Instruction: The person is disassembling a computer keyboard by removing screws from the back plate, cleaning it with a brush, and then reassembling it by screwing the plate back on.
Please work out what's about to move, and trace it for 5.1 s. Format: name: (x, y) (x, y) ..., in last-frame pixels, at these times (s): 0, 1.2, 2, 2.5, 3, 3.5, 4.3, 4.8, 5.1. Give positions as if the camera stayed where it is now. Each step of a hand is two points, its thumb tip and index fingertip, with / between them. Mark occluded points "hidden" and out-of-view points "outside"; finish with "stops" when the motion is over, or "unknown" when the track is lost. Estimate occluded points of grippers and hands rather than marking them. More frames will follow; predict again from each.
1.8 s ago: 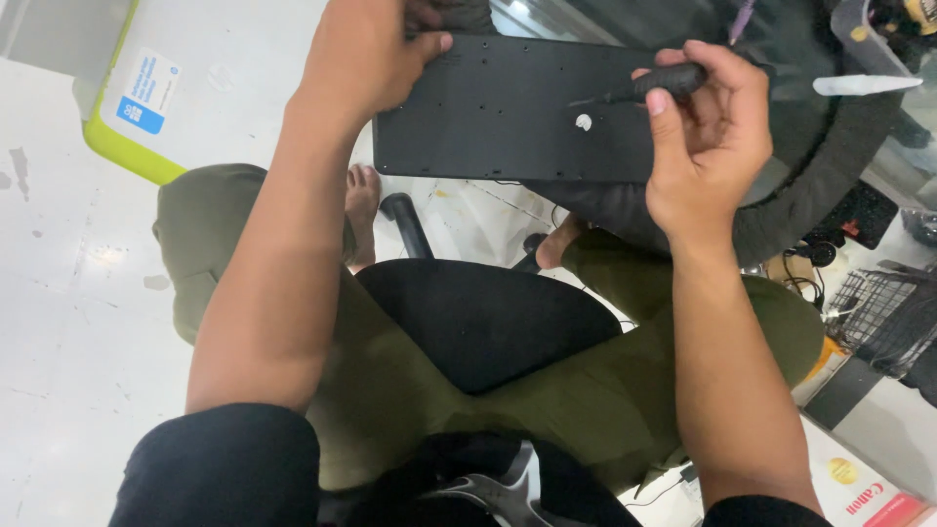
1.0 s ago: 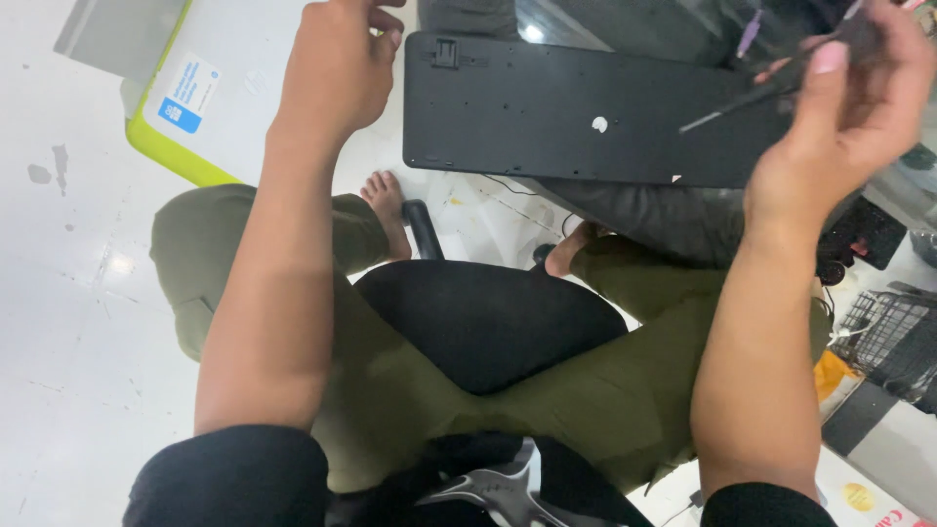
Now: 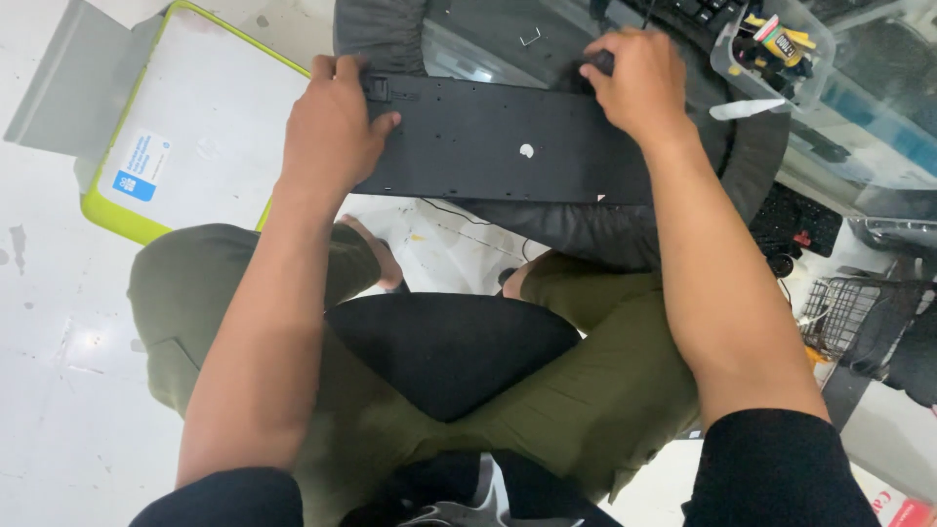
black-handled screwdriver: (597, 64) (505, 92) (491, 88) (477, 97) (499, 45) (482, 51) (477, 55) (472, 52) (473, 48)
left hand: (391, 116)/(359, 70) (422, 114)/(391, 67) (422, 112)/(400, 72) (424, 112)/(401, 73) (461, 103)/(445, 69) (462, 101)/(456, 69) (461, 100)/(455, 72) (460, 90)/(456, 77) (459, 87)/(454, 77)
right hand: (587, 70)/(590, 54) (476, 111)/(469, 95) (461, 85)/(460, 61) (477, 94)/(456, 73) (498, 11)/(497, 12) (492, 20)/(487, 15) (480, 30)/(485, 20) (469, 51)/(470, 32) (495, 40)/(468, 6)

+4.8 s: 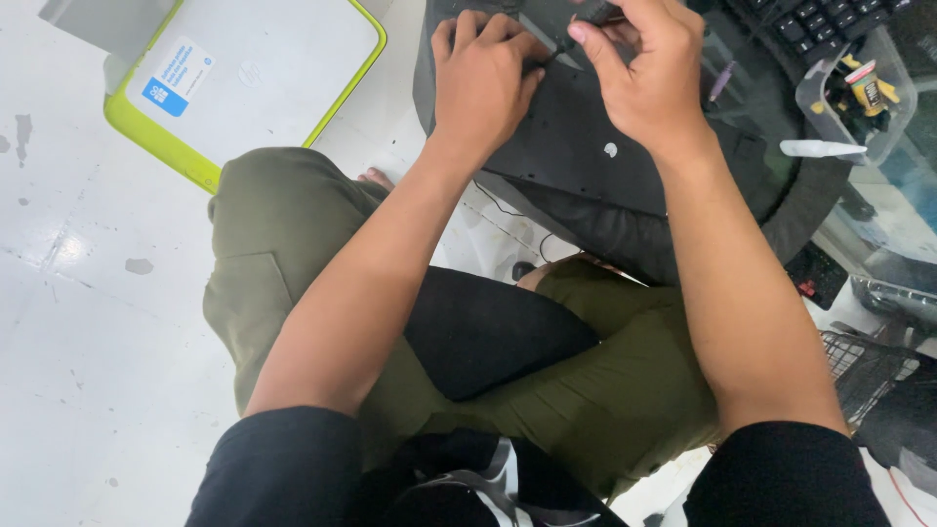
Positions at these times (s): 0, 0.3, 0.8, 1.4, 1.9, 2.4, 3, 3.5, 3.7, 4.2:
left hand: (540, 64)/(540, 50) (540, 62)/(538, 50) (536, 66)/(537, 53) (525, 59)/(536, 53) (550, 42)/(565, 13) (575, 61)/(582, 34) (559, 55)/(573, 38) (551, 106)/(529, 33) stops
right hand: (578, 24)/(587, 2) (613, 16)/outside (615, 14)/(618, 9) (610, 13)/(625, 23) (590, 33)/outside (592, 36)/(596, 26) (586, 20)/(632, 28) (596, 21)/(612, 16) (595, 30)/(614, 26) (594, 32)/(615, 32)

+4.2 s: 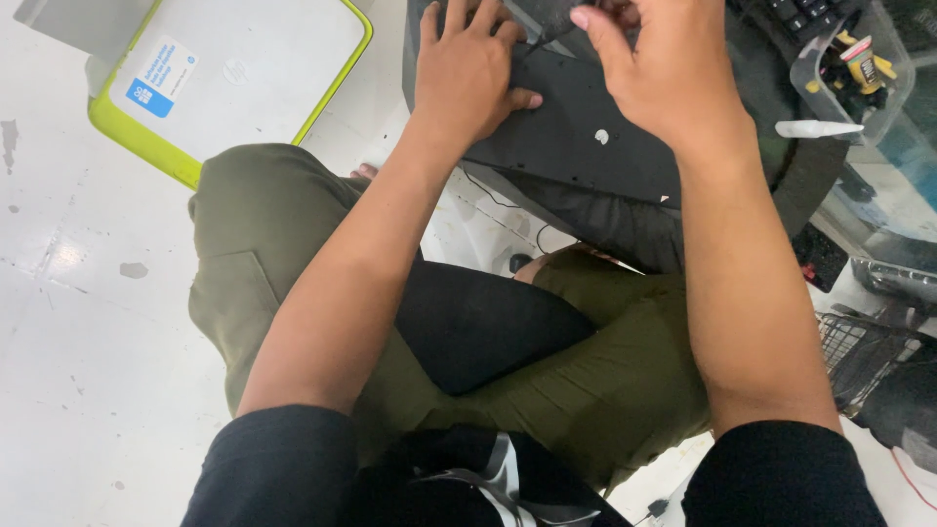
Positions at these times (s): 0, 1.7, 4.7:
black-handled screwdriver: (559, 25) hidden (691, 41)
left hand: (542, 95)/(515, 24) (545, 100)/(522, 26) (505, 162)/(509, 157)
right hand: (581, 15)/(602, 15) outside (721, 29)/(789, 16)

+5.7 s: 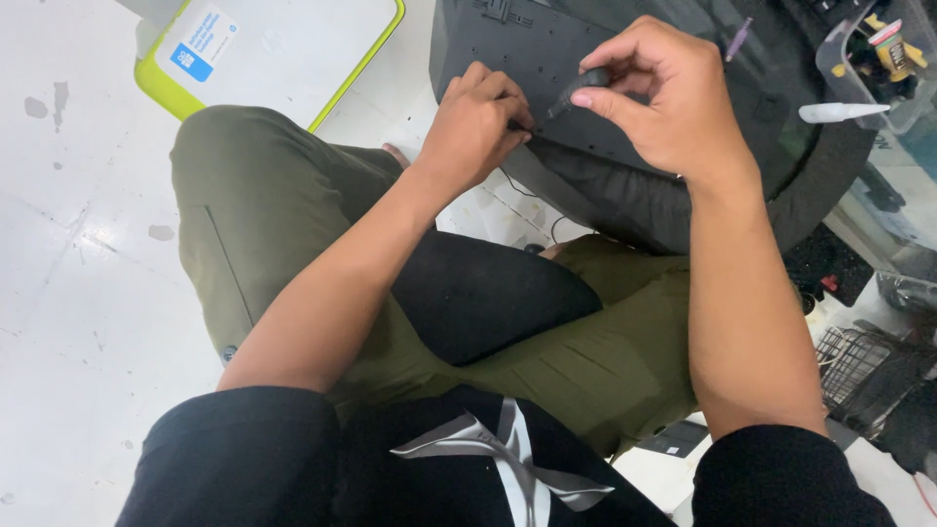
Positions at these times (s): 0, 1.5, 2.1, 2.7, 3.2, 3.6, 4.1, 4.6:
black-handled screwdriver: (577, 91) (581, 114) (576, 100) (558, 120) (556, 114) (572, 107) stops
left hand: (527, 138)/(528, 122) (528, 135)/(522, 116) (518, 136)/(521, 116) (525, 136)/(524, 120) (523, 135)/(522, 121) (511, 134)/(499, 134) (566, 131)/(550, 97) (561, 138)/(555, 62)
right hand: (576, 94)/(588, 69) (591, 126)/(591, 104) (569, 110)/(575, 87) (550, 130)/(572, 108) (544, 123)/(573, 101) (564, 120)/(576, 92) (533, 92)/(615, 110) (552, 117)/(595, 102)

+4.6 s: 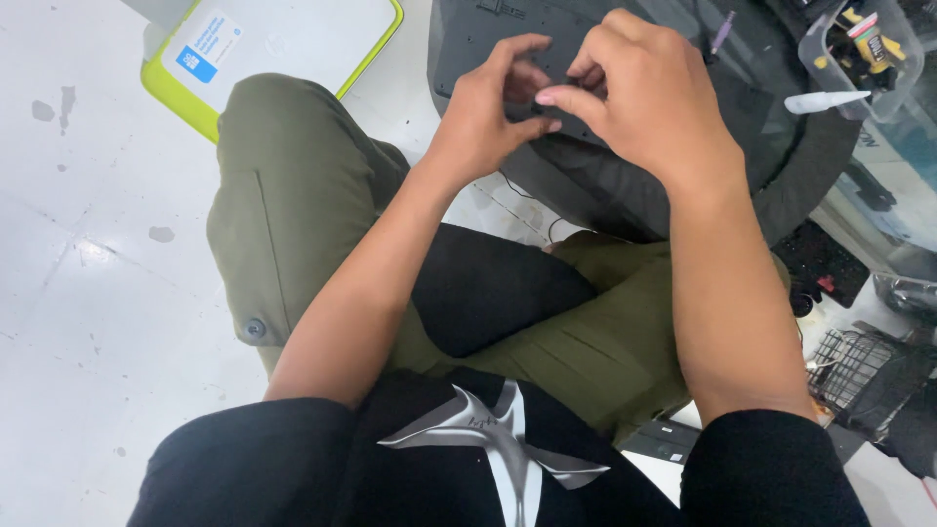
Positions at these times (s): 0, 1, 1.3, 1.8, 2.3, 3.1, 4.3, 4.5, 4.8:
black-handled screwdriver: (564, 88) (562, 97) (558, 92) (569, 89) (575, 69) outside outside outside outside
left hand: (554, 121)/(546, 45) (514, 104)/(518, 124) (517, 101)/(521, 122) (515, 102)/(521, 123) (508, 62)/(505, 85) outside (631, 3)/outside (630, 8)/outside outside
right hand: (544, 97)/(585, 81) (562, 111)/(558, 85) (550, 109)/(561, 80) (543, 95)/(582, 80) (563, 79)/(588, 59) outside outside outside outside

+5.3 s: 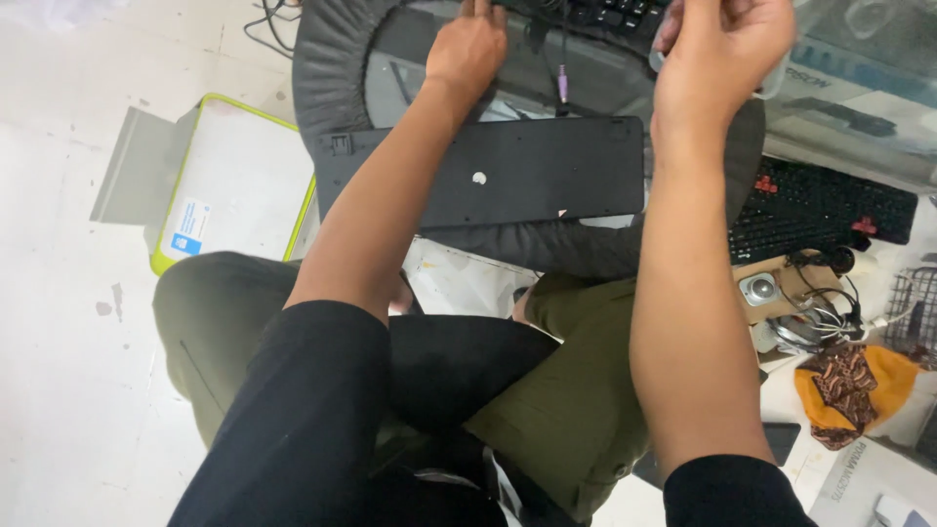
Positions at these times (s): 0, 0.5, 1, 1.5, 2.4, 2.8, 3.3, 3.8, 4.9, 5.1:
black-handled screwdriver: outside outside (562, 4) (516, 45) (511, 47) (514, 46) (528, 45) (494, 62) (332, 219) (331, 220)
left hand: (480, 42)/(490, 15) (465, 53)/(468, 49) (310, 207)/(312, 192) (331, 234)/(334, 223) (329, 235)/(325, 222) (327, 236)/(327, 223) (330, 235)/(330, 224) (335, 236)/(336, 221) stops
right hand: outside outside outside (557, 12)/(569, 26) (556, 21)/(557, 22) (555, 14)/(562, 27) (557, 10)/(572, 29) (527, 32)/(539, 45) (336, 207)/(331, 195) (335, 209)/(330, 197)

